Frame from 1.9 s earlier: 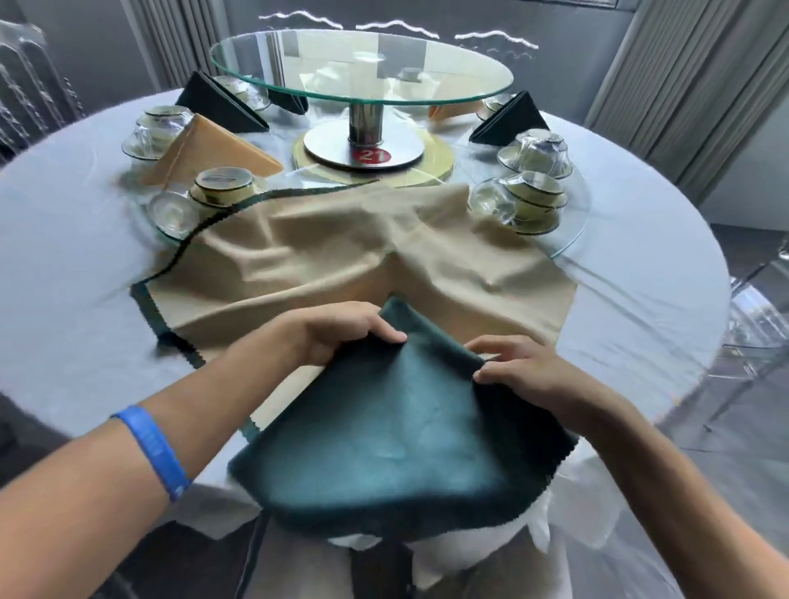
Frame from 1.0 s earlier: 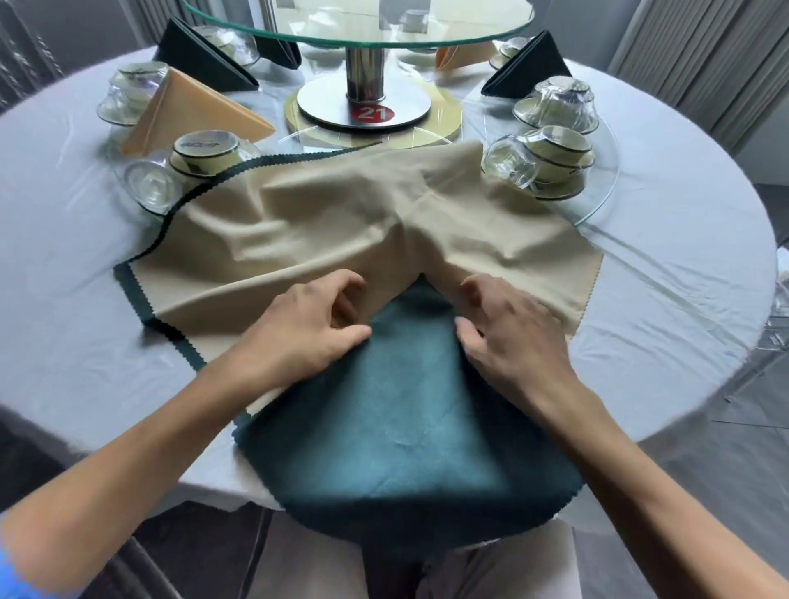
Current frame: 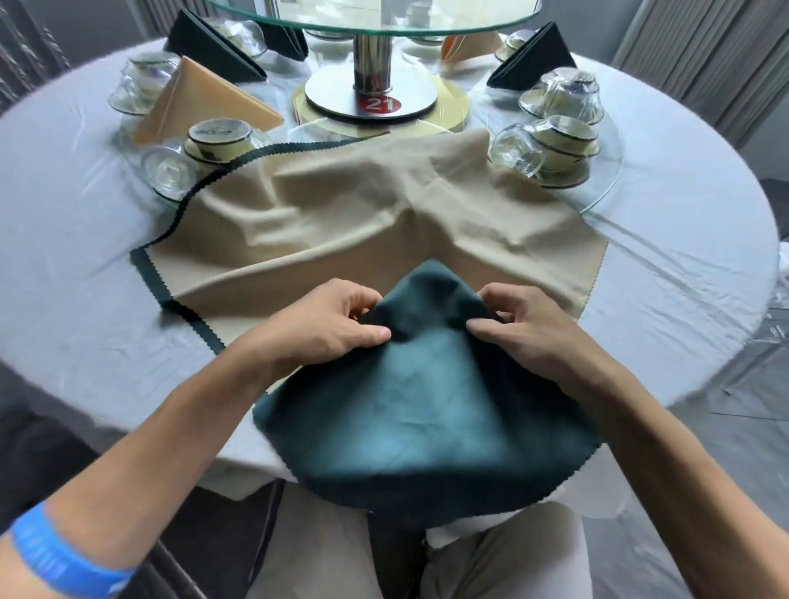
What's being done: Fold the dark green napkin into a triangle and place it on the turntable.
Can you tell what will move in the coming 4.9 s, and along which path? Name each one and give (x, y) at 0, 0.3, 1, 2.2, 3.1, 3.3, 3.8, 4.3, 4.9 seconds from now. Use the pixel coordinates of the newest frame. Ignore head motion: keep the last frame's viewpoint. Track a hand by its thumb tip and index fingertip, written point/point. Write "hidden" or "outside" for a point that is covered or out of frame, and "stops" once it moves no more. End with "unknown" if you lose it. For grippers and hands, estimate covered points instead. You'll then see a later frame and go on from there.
dark green napkin: (427, 401) (430, 336) (431, 337) (433, 398) (431, 360) (432, 361) (446, 356) (436, 350) (431, 356)
left hand: (385, 337)/(394, 337) (374, 258)/(379, 261) (351, 284)/(355, 276) (421, 354)/(419, 316) (426, 394)/(410, 351) (445, 396)/(418, 349) (446, 421)/(432, 363) (435, 374)/(437, 323) (401, 335)/(427, 308)
right hand: (468, 327)/(464, 325) (473, 251)/(475, 246) (510, 275)/(489, 263) (447, 353)/(438, 328) (451, 366)/(441, 324) (453, 361)/(446, 324) (496, 340)/(492, 292) (421, 426)/(427, 376) (435, 420)/(435, 379)

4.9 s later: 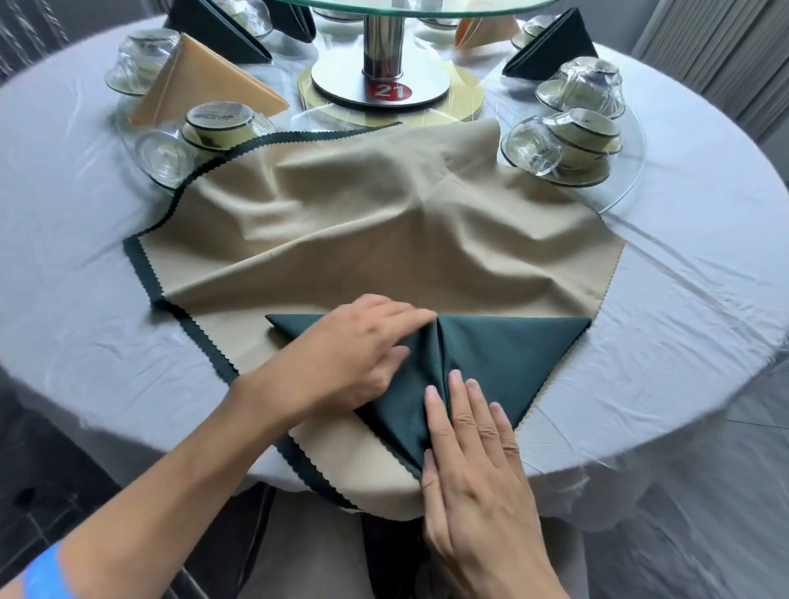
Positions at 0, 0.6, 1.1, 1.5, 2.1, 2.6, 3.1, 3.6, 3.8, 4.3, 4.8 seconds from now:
dark green napkin: (438, 364) (446, 369) (470, 395) (463, 371) (456, 369) (439, 379) (457, 369) (508, 377) (534, 342) (522, 374) (458, 366)
left hand: (406, 341)/(434, 312) (427, 334)/(474, 314) (427, 374)/(461, 341) (411, 427)/(415, 392) (372, 416)/(363, 420) (430, 367)/(435, 322) (403, 367)/(396, 356) (480, 400)/(452, 387) (548, 409)/(540, 390) (453, 380)/(473, 295) (421, 392)/(431, 346)
right hand: (440, 435)/(440, 389) (433, 432)/(486, 337) (492, 350)/(480, 320) (536, 433)/(531, 365) (569, 414)/(554, 406) (459, 355)/(462, 299) (564, 385)/(557, 326) (491, 400)/(496, 376) (539, 349)/(526, 342) (574, 336)/(542, 340) (449, 385)/(454, 340)

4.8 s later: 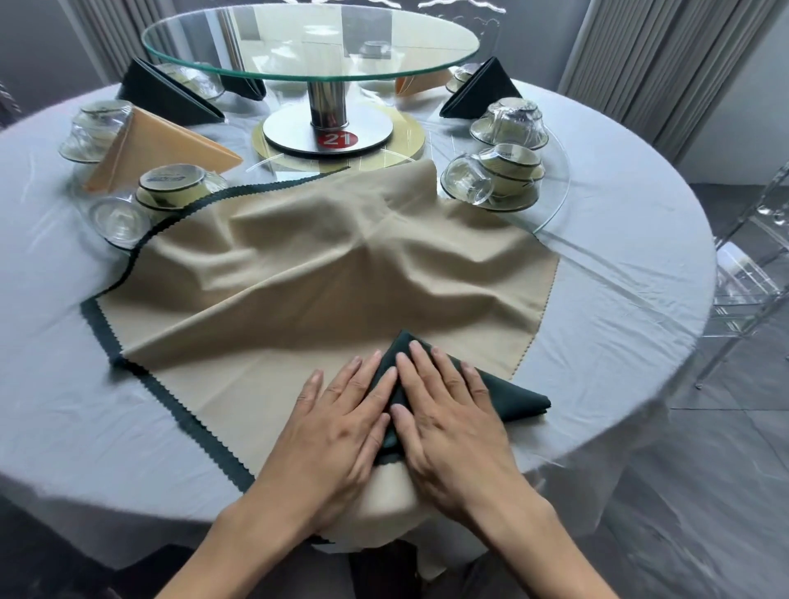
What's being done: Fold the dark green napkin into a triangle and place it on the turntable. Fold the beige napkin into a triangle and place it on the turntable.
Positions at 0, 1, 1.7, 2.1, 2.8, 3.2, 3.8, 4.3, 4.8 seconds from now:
dark green napkin: (413, 389) (472, 329) (451, 273) (471, 277) (539, 227) (265, 123) (171, 176) (182, 171) (163, 164)
beige napkin: (330, 296) (330, 296) (352, 294) (341, 307) (363, 353) (361, 393) (371, 383) stops
dark green napkin: (107, 342) (107, 342) (107, 342) (205, 437) (227, 461) (193, 341) (253, 383) (227, 384) (227, 384)
left hand: (380, 418)/(387, 373) (401, 354)/(413, 337) (296, 181)/(275, 184) (316, 177)/(298, 191) (307, 330)/(303, 336) (278, 387)/(341, 357) (272, 326)/(281, 324) (272, 282)/(232, 259) (276, 260)/(264, 226)
right hand: (405, 408)/(409, 364) (471, 375)/(455, 370) (471, 348)/(458, 346) (495, 340)/(488, 344) (561, 264)/(537, 254) (404, 202)/(388, 200) (276, 231)/(271, 196) (288, 246)/(287, 207) (278, 256)/(286, 271)

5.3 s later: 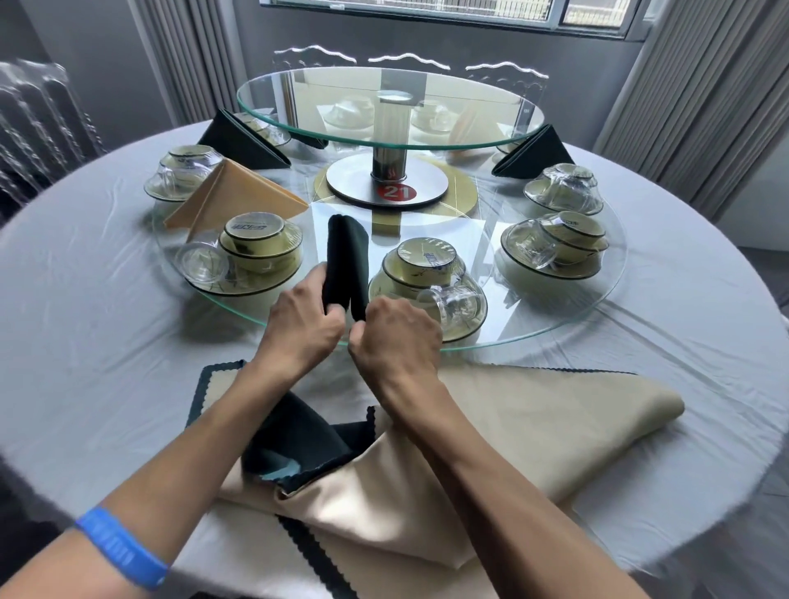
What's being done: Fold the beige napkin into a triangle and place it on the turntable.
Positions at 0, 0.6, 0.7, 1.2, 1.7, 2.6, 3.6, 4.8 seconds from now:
dark green napkin: (346, 266) (342, 261) (341, 265) (232, 209) stops
beige napkin: (462, 457) (462, 457) (462, 457) (462, 457) (462, 457) (462, 457) (449, 398) (406, 381)
dark green napkin: (300, 445) (300, 445) (300, 445) (300, 445) (300, 445) (300, 445) outside outside
left hand: (334, 304)/(336, 287) (296, 305)/(301, 291) (300, 316)/(295, 283) (303, 332)/(298, 297) (423, 338)/(435, 319) (328, 365)/(346, 321) (315, 344)/(330, 310) (387, 530)/(408, 528)
right hand: (362, 317)/(369, 329) (373, 328)/(374, 336) (393, 330)/(408, 351) (545, 327)/(555, 308) (500, 352)/(510, 331) (481, 405)/(491, 367) (641, 246)/(630, 207) (562, 465)/(520, 429)

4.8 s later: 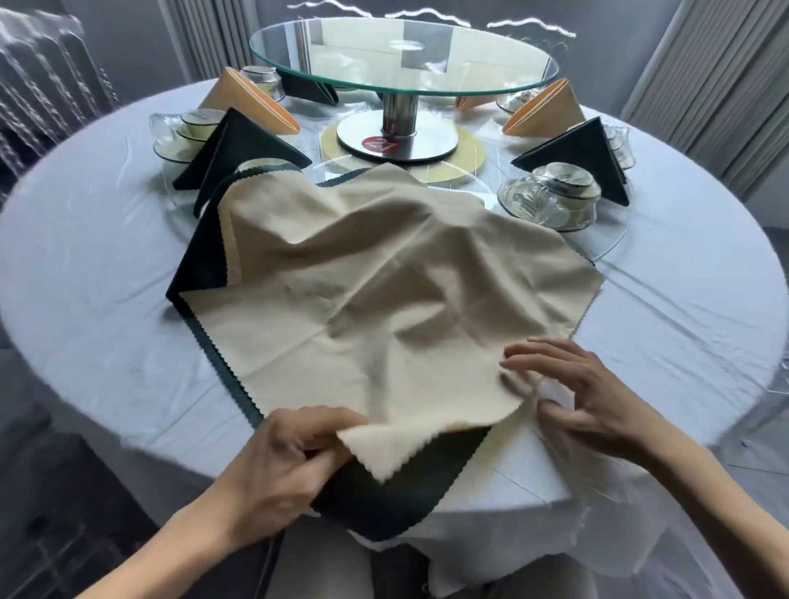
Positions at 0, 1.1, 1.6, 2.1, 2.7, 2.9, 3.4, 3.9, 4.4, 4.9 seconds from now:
beige napkin: (388, 309) (380, 298) (412, 323) (427, 349) (432, 340) (438, 335) (436, 348) (429, 346) (418, 361) (417, 343)
dark green napkin: (401, 494) (374, 413) (413, 471) (428, 505) stops
left hand: (363, 434)/(383, 436) (350, 410)/(375, 408) (405, 456)/(424, 465) (375, 520)/(407, 473) (383, 437)/(389, 447) (393, 419)/(380, 445) (383, 305)/(372, 289) (278, 428)/(324, 400) (339, 413)/(323, 356) (334, 330)/(325, 335)
right hand: (536, 400)/(500, 367) (555, 349)/(531, 305) (646, 327)/(614, 316) (573, 485)/(532, 446) (554, 448)/(541, 445) (564, 432)/(560, 451) (536, 305)/(546, 305) (524, 439)/(503, 397) (511, 416)/(506, 357) (493, 274)/(514, 307)

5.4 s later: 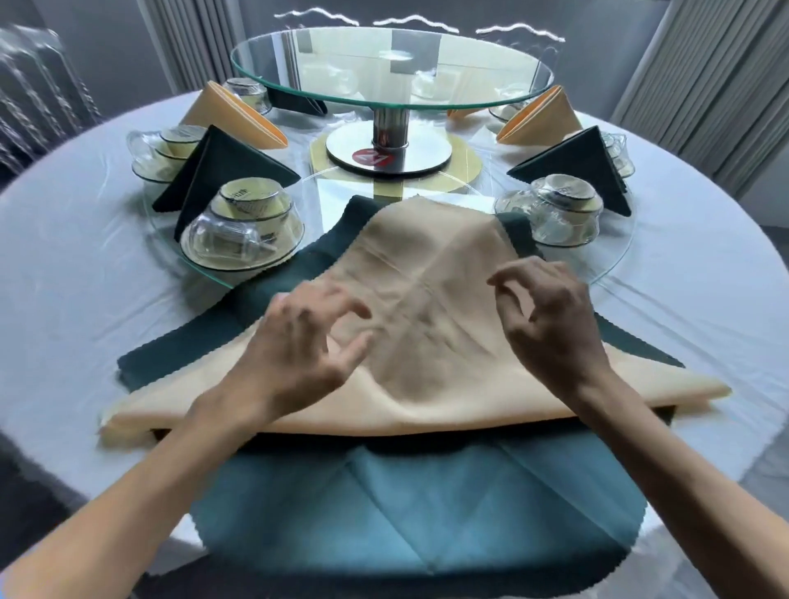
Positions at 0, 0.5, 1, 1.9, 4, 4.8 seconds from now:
beige napkin: (419, 340) (418, 341) (427, 384) (427, 372) (420, 419) (452, 399)
left hand: (366, 337)/(366, 317) (265, 436)/(291, 417) (331, 494)/(313, 426) (397, 488)/(401, 428) (283, 259)/(290, 259) (376, 269)/(362, 254)
right hand: (504, 294)/(488, 281) (600, 422)/(579, 406) (580, 480)/(557, 411) (432, 471)/(444, 425) (389, 529)/(391, 478) (409, 493)/(408, 453)

